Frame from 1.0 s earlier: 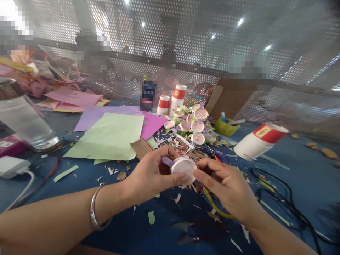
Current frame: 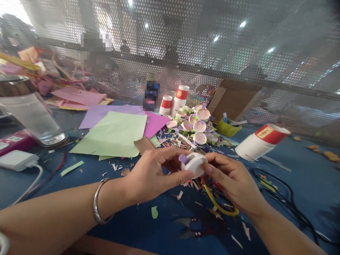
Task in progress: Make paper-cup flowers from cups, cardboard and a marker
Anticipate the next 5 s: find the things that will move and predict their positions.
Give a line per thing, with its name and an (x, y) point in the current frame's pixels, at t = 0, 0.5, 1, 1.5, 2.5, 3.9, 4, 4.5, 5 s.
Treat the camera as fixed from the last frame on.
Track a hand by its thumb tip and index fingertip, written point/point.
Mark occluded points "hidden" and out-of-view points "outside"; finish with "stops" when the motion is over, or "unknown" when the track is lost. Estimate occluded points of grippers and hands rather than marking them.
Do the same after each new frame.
white paper-cup base with purple tabs: (194, 165) (194, 164) (192, 174) (192, 171) (189, 167) (191, 167) (191, 170) (190, 165) (182, 154)
left hand: (198, 176)/(194, 159) (198, 174)/(188, 164) (197, 182)/(192, 178) (195, 170)/(190, 170) (192, 162)/(185, 172) (196, 177)/(187, 165) (193, 171)/(187, 165) (186, 162)/(185, 161) (178, 154)/(178, 152)
right hand: (203, 167)/(198, 169) (199, 165)/(195, 169) (201, 171)/(198, 166) (203, 166)/(200, 162) (192, 179)/(191, 184) (194, 184)/(194, 188) (198, 179)/(198, 184) (198, 163)/(198, 159) (194, 167)/(194, 161)

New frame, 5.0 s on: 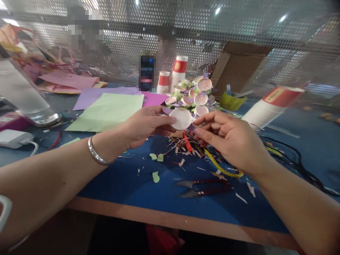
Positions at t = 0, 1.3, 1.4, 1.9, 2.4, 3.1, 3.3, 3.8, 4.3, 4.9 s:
white paper-cup base with purple tabs: (181, 119) (174, 148) (174, 148) (167, 152) stops
orange marker: (188, 144) (182, 130) (183, 131) (179, 136) (182, 132) (198, 133) (203, 130) (207, 125) (204, 126) (207, 130)
small brown cardboard disc: (124, 146) (124, 146) (124, 146) (124, 146) (124, 146) (124, 146) (125, 146) (166, 144) (169, 150) (168, 151)
left hand: (177, 119)/(177, 118) (176, 146)/(178, 135) (176, 145)/(177, 135) (174, 146)/(177, 136) (162, 131)/(167, 130) (127, 140)/(134, 139) (123, 145)/(124, 145) (165, 139)/(166, 142) (167, 145)/(171, 144) (158, 171)/(176, 149)
right hand: (194, 130)/(194, 125) (189, 144)/(181, 146) (188, 145)/(182, 146) (189, 143)/(180, 143) (188, 143)/(179, 143) (189, 136)/(194, 137) (192, 133)/(198, 136) (197, 126)/(200, 132) (195, 128)/(198, 135) (200, 134)/(195, 132)

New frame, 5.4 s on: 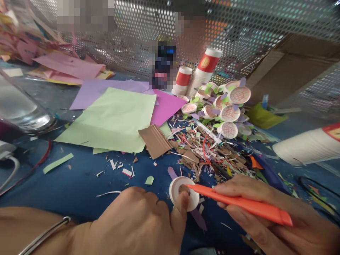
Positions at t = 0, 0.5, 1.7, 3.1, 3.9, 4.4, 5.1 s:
white paper-cup base with purple tabs: (184, 193) (184, 194) (184, 193) (185, 204) (183, 206) (185, 205) (187, 199)
orange marker: (239, 204) (231, 200) (230, 201) (236, 237) (239, 243) (244, 229) (242, 229)
left hand: (173, 225)/(189, 198) (167, 221)/(190, 201) (173, 227)/(186, 204) (212, 177)/(183, 206) (215, 185)/(185, 210) (213, 186)/(187, 212) (181, 200)/(187, 205)
right hand: (228, 206)/(219, 193) (222, 200)/(212, 191) (221, 203)/(211, 193) (224, 225)/(210, 222) (231, 230)/(214, 229) (234, 220)/(220, 224) (229, 215)/(220, 215)

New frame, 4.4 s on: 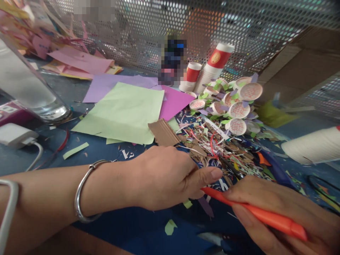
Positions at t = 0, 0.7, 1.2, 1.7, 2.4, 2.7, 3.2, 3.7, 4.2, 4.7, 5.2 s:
white paper-cup base with purple tabs: (195, 191) (196, 188) (195, 189) (195, 192) (192, 187) (192, 185) (192, 187) stops
orange marker: (254, 212) (252, 211) (260, 208) (264, 213) (247, 204) (245, 198) (234, 202) (231, 200) (230, 208) (229, 209) (236, 219)
left hand: (224, 174)/(197, 199) (191, 187)/(196, 193) (187, 186)/(194, 184) (191, 188)/(193, 184) (192, 212)/(195, 170) (192, 208)/(195, 174) (191, 211)/(195, 176) (191, 213)/(192, 177) (191, 215)/(193, 178) stops
right hand: (244, 205)/(230, 207) (239, 200)/(231, 199) (246, 197)/(239, 199) (248, 202)/(241, 203) (233, 196)/(227, 198) (231, 191)/(227, 192) (224, 196)/(215, 190) (223, 196)/(212, 191) (223, 203)/(212, 199) (222, 205)/(210, 200) (225, 211)/(216, 209)

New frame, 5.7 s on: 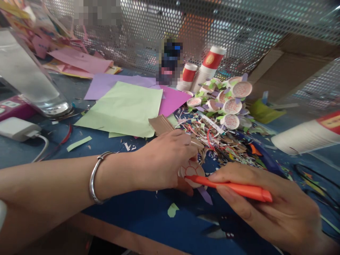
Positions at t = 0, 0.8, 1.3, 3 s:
white paper-cup base with purple tabs: (192, 174) (192, 173) (196, 174) (200, 179)
orange marker: (229, 187) (239, 187) (242, 186) (251, 188)
left hand: (194, 197)/(193, 164) (193, 196)/(192, 163) (193, 187)/(199, 163) (198, 196)/(201, 167)
right hand: (222, 185)/(213, 181) (228, 181)/(220, 183) (230, 176)/(228, 190) (234, 181)/(229, 182)

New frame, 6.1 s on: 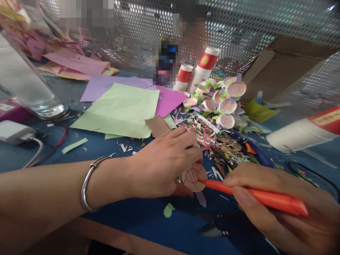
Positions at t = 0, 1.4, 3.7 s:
orange marker: (253, 196) (247, 199) (263, 194)
right hand: (236, 184)/(229, 190) (233, 191)/(222, 188) (242, 187)/(236, 185)

